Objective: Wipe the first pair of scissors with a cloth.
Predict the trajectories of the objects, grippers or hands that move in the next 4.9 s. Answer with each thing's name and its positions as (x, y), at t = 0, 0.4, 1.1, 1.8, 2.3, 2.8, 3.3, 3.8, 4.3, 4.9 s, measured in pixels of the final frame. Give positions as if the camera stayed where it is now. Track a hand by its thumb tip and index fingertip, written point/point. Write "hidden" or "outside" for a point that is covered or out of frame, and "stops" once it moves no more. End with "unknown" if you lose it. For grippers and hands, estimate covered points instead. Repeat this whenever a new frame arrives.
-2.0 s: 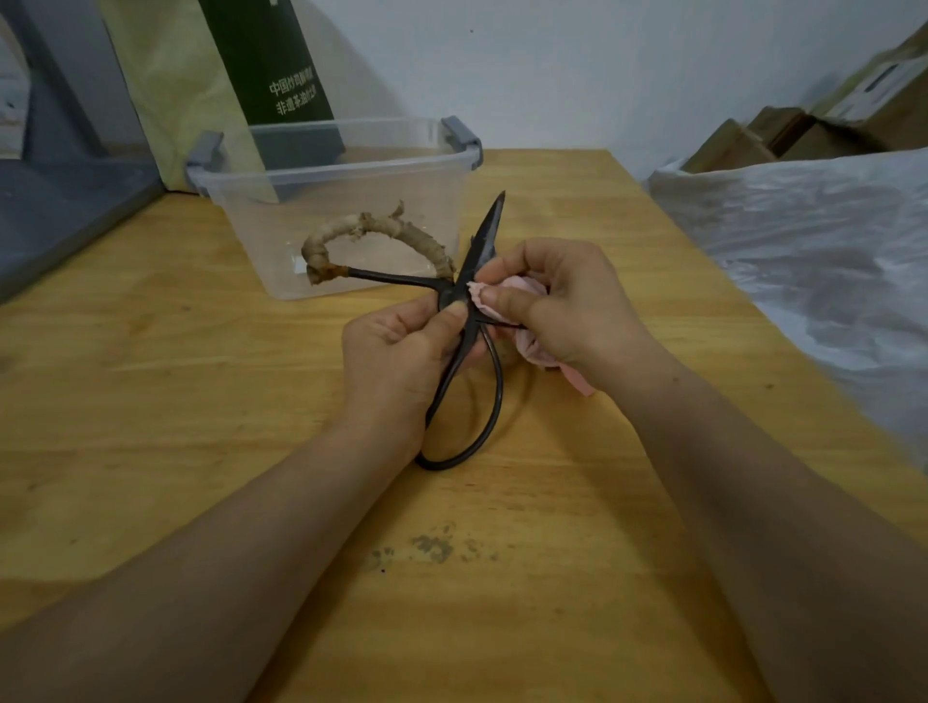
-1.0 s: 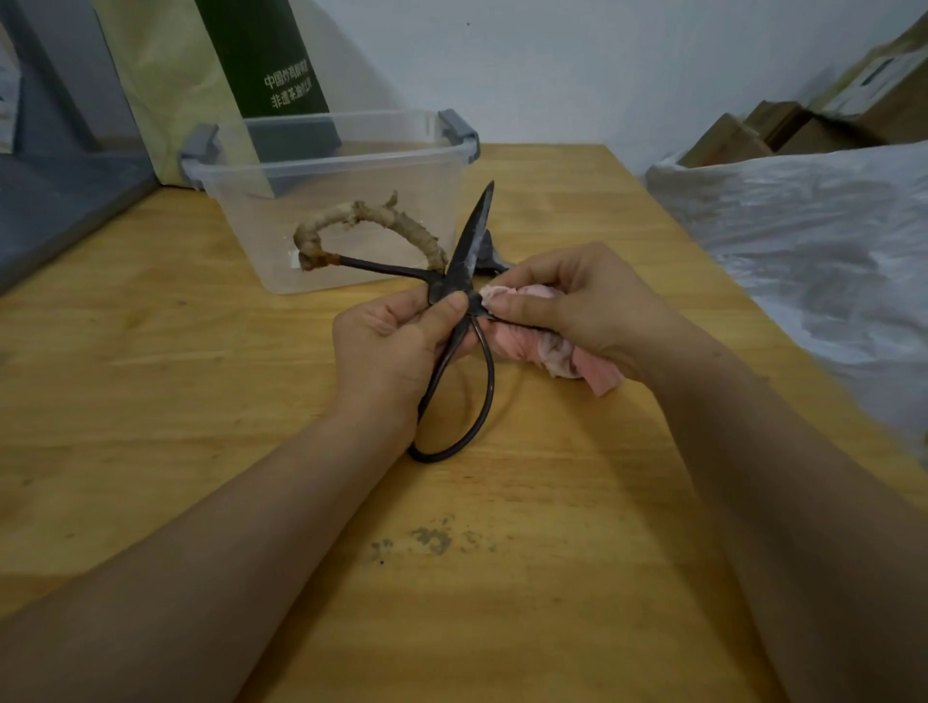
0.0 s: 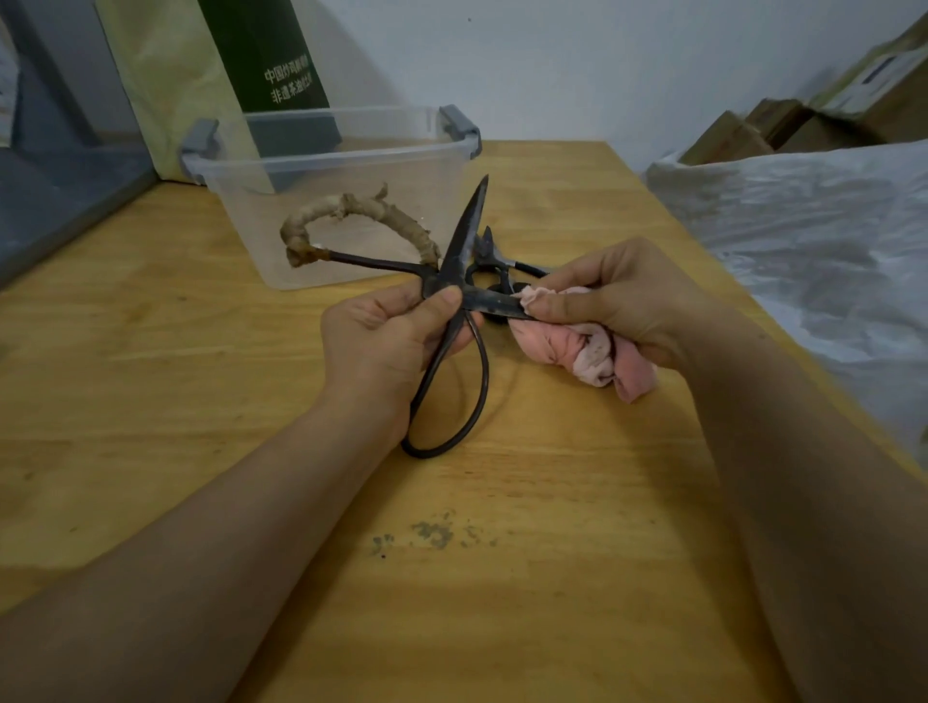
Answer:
black scissors with one wrapped handle: (445, 286) (446, 289) (445, 291) (445, 295) (456, 299) (461, 307) (458, 300) (477, 307) stops
pink cloth: (574, 345) (563, 337) (574, 353) (567, 342) (605, 318) (552, 342) (576, 310) (538, 319) (547, 338) (548, 336)
left hand: (456, 299)/(462, 300) (458, 300)/(463, 299) (456, 302)/(455, 300) (458, 304)/(458, 313) (467, 311)/(468, 313) (483, 318)/(488, 315) (471, 312)/(476, 314) (485, 324)/(472, 311) (486, 321)/(483, 314) (485, 320)/(490, 316)
right hand: (529, 311)/(527, 294) (495, 281)/(487, 279) (493, 287)/(494, 299) (507, 263)/(510, 286) (560, 236)/(559, 229) (471, 306)/(467, 279) (522, 257)/(539, 219) (494, 271)/(502, 266) (490, 289)/(500, 287) (489, 277)/(505, 276)

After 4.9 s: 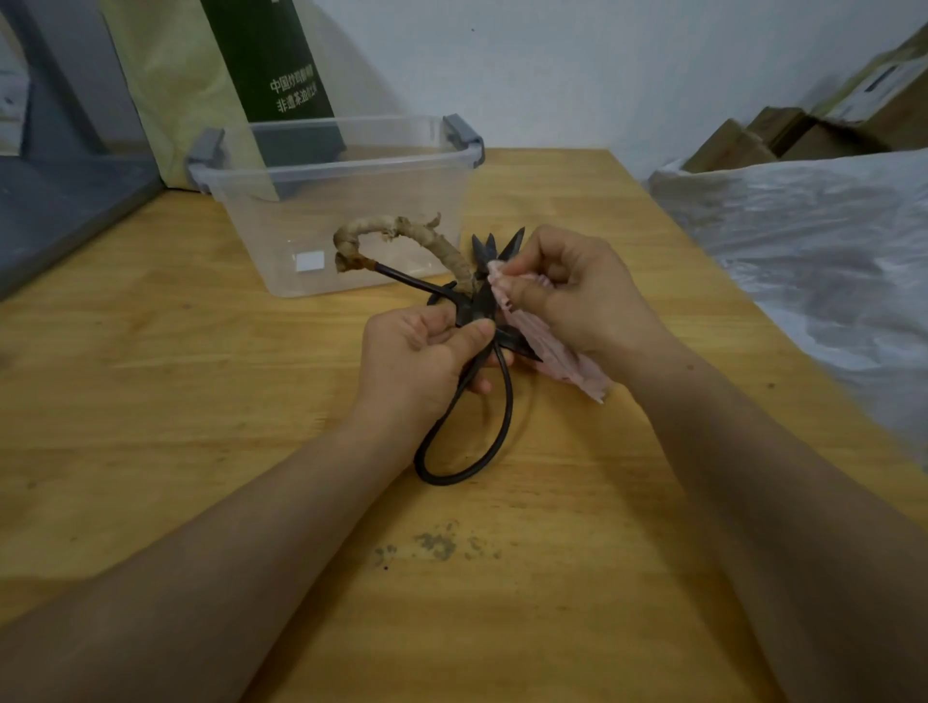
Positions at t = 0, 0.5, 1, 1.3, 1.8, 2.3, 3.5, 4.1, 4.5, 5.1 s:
pink cloth: (551, 345) (544, 339) (552, 341) (553, 325) (564, 341) (558, 340) (558, 329) (560, 345) (551, 362) (556, 374)
left hand: (488, 328)/(493, 325) (488, 321)/(494, 313) (498, 328)/(502, 321) (505, 332)/(505, 330) (507, 332)/(506, 330) (501, 333)/(505, 333) (491, 325)/(493, 316) (498, 332)/(505, 319) (490, 326)/(501, 311) (494, 335)/(501, 322)
right hand: (493, 285)/(508, 285) (491, 274)/(507, 275) (497, 279)/(516, 279) (521, 243)/(537, 253) (508, 276)/(534, 276) (504, 271)/(526, 274) (499, 282)/(502, 278) (500, 319)/(529, 289) (507, 317)/(505, 284) (498, 324)/(508, 321)

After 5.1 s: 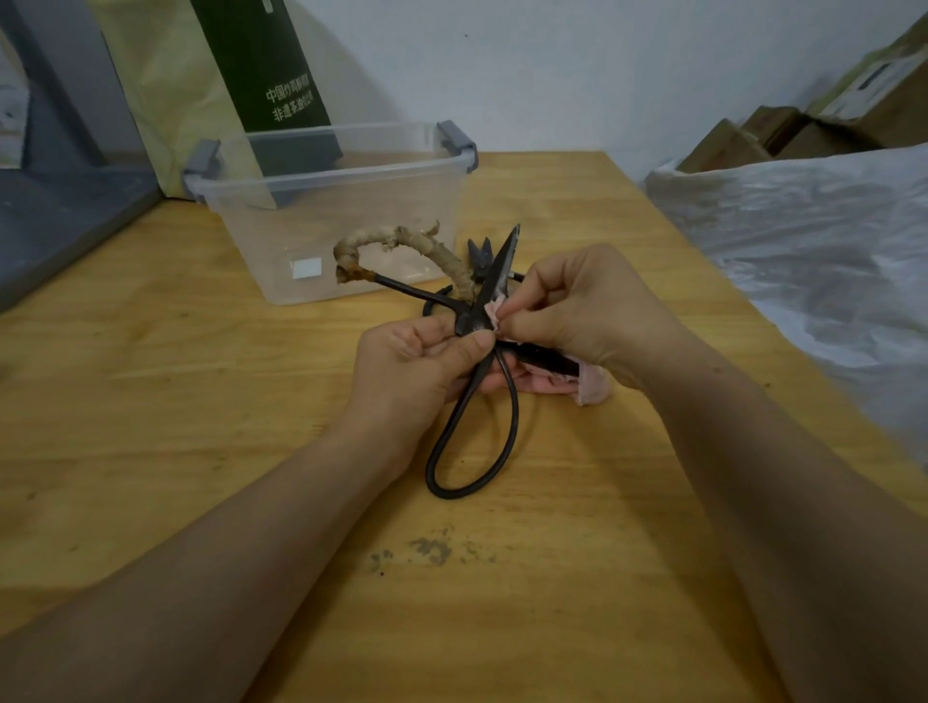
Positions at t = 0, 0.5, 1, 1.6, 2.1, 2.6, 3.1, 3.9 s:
pink cloth: (551, 377) (551, 375) (550, 371) (544, 328) (547, 325) (546, 342) (550, 339) (554, 323)
right hand: (493, 328)/(502, 324) (486, 323)/(510, 304) (483, 317)/(517, 288) (503, 293)/(524, 269) (497, 288)/(511, 268) (505, 321)/(489, 295) (498, 326)/(489, 302) (511, 267)/(519, 261)

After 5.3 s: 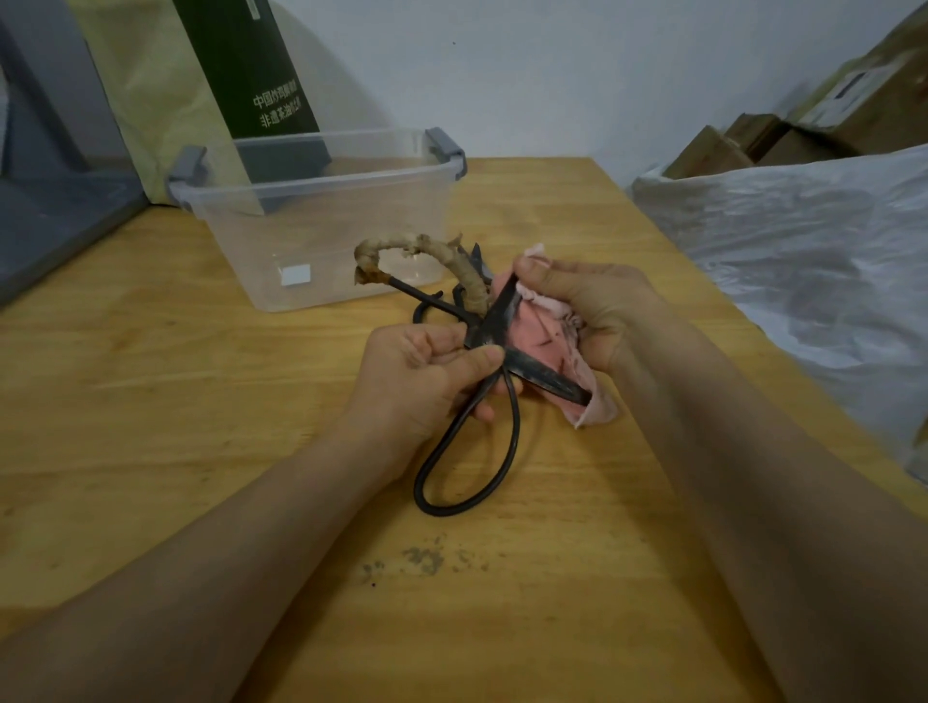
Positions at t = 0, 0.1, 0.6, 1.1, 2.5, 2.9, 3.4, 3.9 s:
black scissors with one wrapped handle: (486, 338) (493, 343) (472, 337) (450, 333) (427, 311) (430, 313) (447, 314) (456, 318)
pink cloth: (548, 333) (555, 333) (581, 310) (494, 342) (610, 297) (569, 334) (541, 333) (530, 308)
left hand: (500, 355)/(504, 349) (506, 361)/(505, 354) (484, 352)/(484, 352) (467, 346)/(475, 340) (439, 320)/(437, 321) (445, 322)/(443, 322) (458, 328)/(464, 320) (467, 333)/(468, 320)
right hand: (512, 268)/(514, 270) (527, 255)/(527, 258) (610, 215)/(610, 219) (453, 298)/(455, 299) (611, 202)/(610, 182) (546, 360)/(578, 345) (509, 266)/(532, 274) (513, 257)/(514, 261)

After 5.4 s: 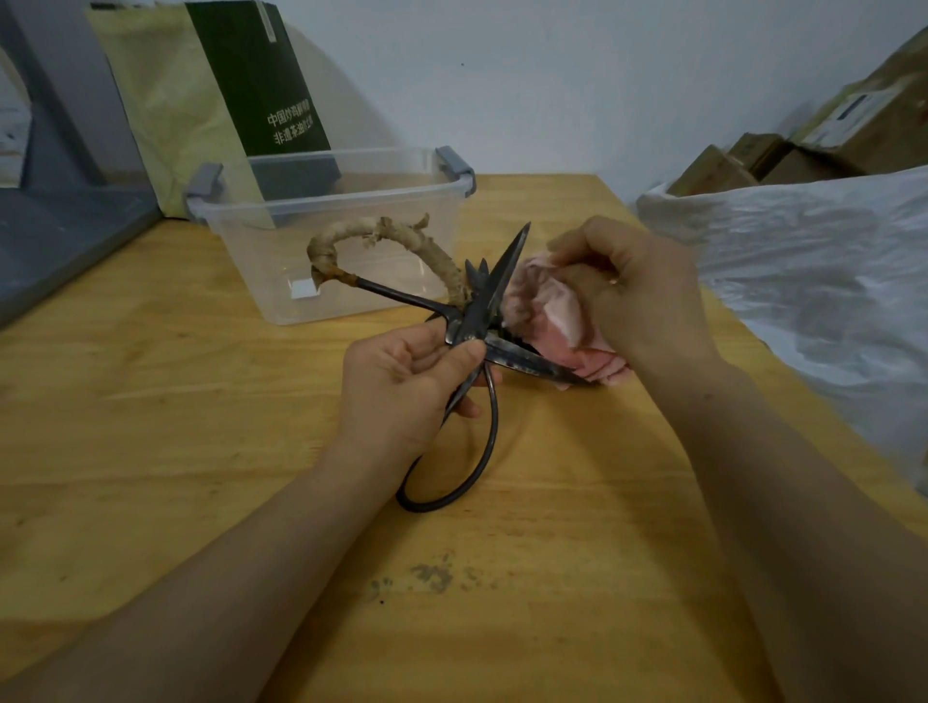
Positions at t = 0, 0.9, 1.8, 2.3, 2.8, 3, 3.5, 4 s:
pink cloth: (558, 319) (530, 359) (476, 351) (496, 354) (498, 363) (502, 360) (509, 373) (522, 363)
left hand: (477, 348)/(483, 339) (478, 332)/(500, 326) (486, 361)/(489, 326) (483, 367)/(488, 327) (479, 371)/(484, 335) (481, 369)/(488, 332) (473, 370)/(483, 336) (480, 353)/(489, 335)
right hand: (560, 267)/(549, 263) (488, 337)/(498, 327) (449, 326)/(464, 332) (476, 314)/(491, 322) (471, 323)/(487, 324) (469, 322)/(477, 320) (472, 351)/(481, 340) (483, 326)/(496, 326)

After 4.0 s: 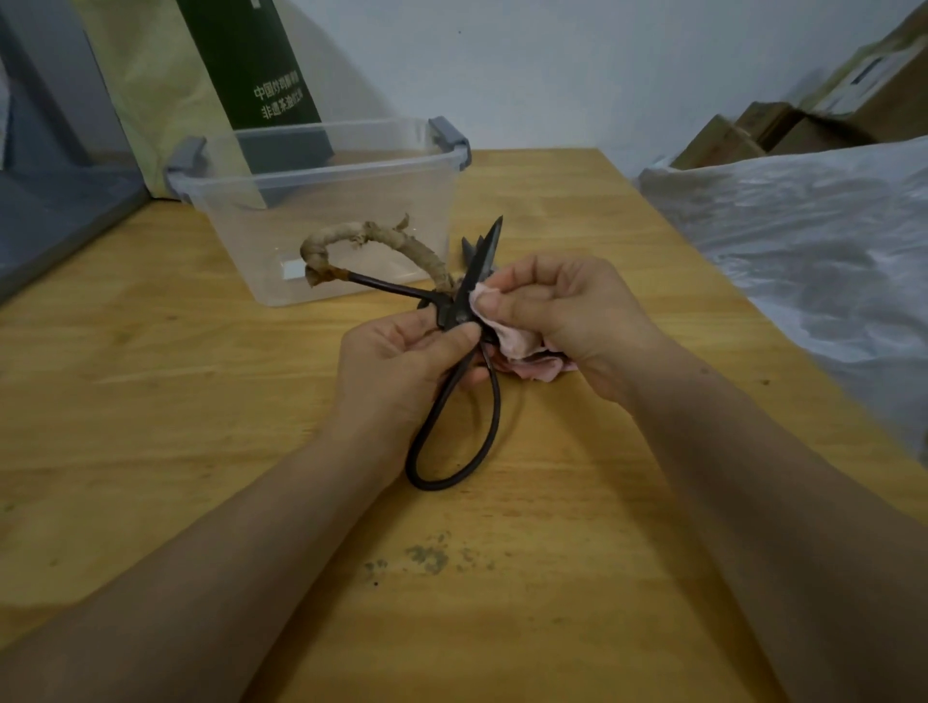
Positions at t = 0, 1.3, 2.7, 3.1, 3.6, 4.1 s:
black scissors with one wrapped handle: (458, 315) (461, 312) (478, 315) stops
pink cloth: (519, 341) (509, 332) (526, 295) stops
left hand: (475, 330)/(485, 312) (473, 329)/(479, 314) (488, 331)/(495, 320) (490, 333)/(499, 318) (487, 333)/(499, 321) (490, 339)/(494, 332)
right hand: (478, 302)/(492, 302) (475, 296)/(481, 296) (499, 230)/(503, 265) (514, 225)/(507, 263) (512, 238)/(506, 277) (516, 241)/(516, 276)

